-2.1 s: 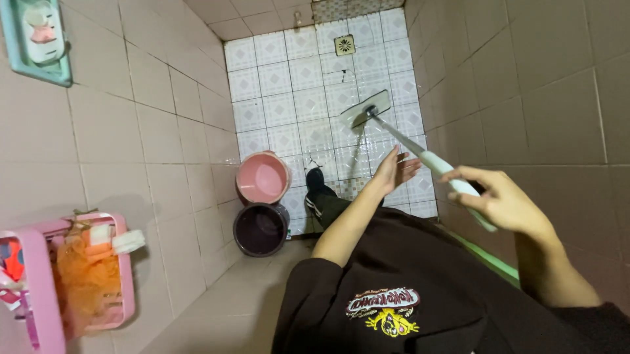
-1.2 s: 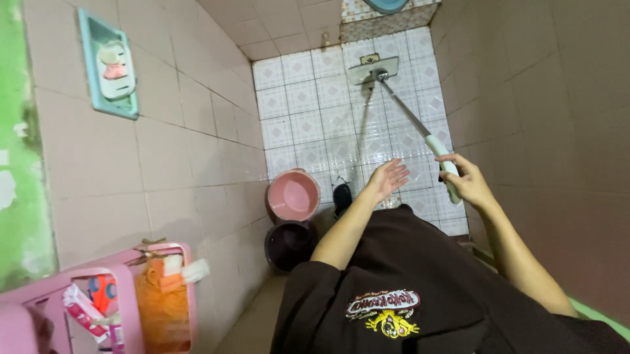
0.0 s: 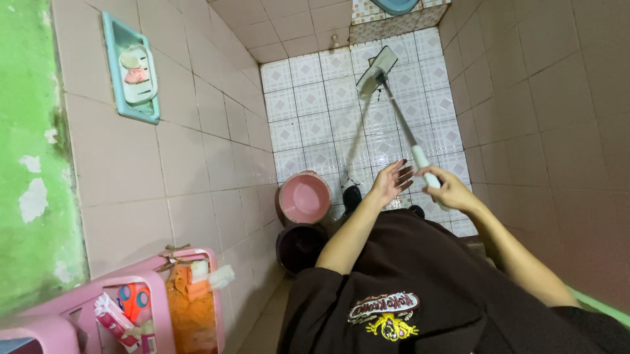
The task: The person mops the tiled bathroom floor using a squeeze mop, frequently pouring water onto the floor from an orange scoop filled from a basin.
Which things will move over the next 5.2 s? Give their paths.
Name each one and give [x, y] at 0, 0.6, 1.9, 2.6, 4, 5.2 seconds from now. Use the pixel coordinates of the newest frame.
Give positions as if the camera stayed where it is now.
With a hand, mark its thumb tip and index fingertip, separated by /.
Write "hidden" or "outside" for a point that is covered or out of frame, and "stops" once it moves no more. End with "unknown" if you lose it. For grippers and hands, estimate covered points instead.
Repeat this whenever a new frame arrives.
flat mop with pale green grip: [402, 120] [414, 107] [344, 117] [351, 87] [358, 48] [378, 35]
left hand: [397, 162]/[407, 161] [389, 166]/[398, 165] [363, 160]/[357, 159] [359, 146]/[352, 149] [409, 47]/[401, 50] outside
right hand: [425, 190]/[418, 177] [444, 169]/[446, 159] [390, 172]/[391, 160] [397, 129]/[394, 124] [444, 52]/[422, 44] outside

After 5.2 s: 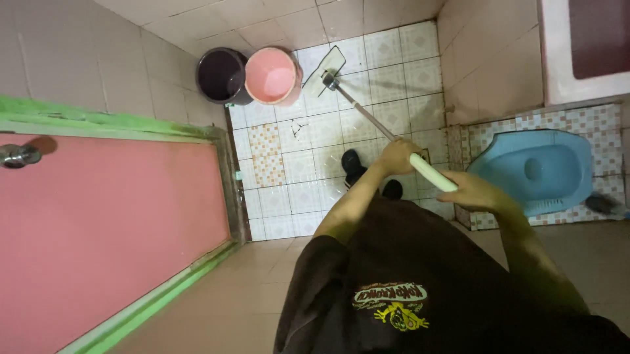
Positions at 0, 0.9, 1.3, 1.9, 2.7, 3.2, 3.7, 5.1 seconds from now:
flat mop with pale green grip: [376, 122] [364, 95] [363, 88] [415, 119] [400, 152] [370, 157] [342, 154] [292, 128]
left hand: [419, 164]/[420, 160] [424, 130]/[419, 123] [416, 118]/[413, 116] [476, 134]/[478, 120] [456, 150]/[453, 144] [428, 153]/[411, 137] [408, 145]/[386, 131] [347, 97]/[338, 97]
right hand: [438, 198]/[432, 172] [453, 155]/[437, 132] [446, 144]/[429, 119] [534, 152]/[505, 131] [509, 169]/[477, 154] [460, 172]/[432, 156] [430, 162]/[404, 146] [371, 100]/[346, 99]

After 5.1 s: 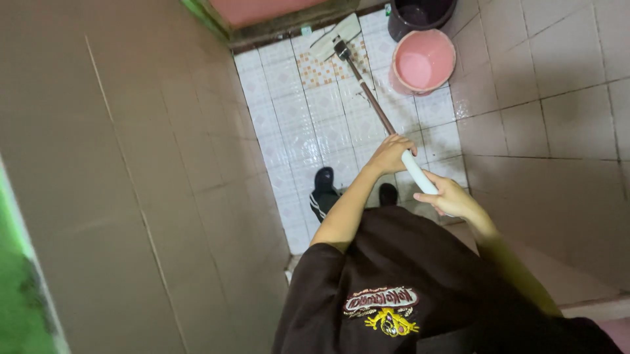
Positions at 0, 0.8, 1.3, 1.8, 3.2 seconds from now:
flat mop with pale green grip: [379, 110] [376, 175] [354, 189] [374, 231] [318, 198]
left hand: [413, 165]/[414, 156] [429, 203]/[425, 192] [403, 214]/[397, 205] [423, 230]/[411, 211] [372, 228]/[339, 219]
right hand: [416, 196]/[414, 168] [448, 240]/[431, 210] [418, 248]/[404, 222] [444, 276]/[424, 255] [367, 243]/[352, 224]

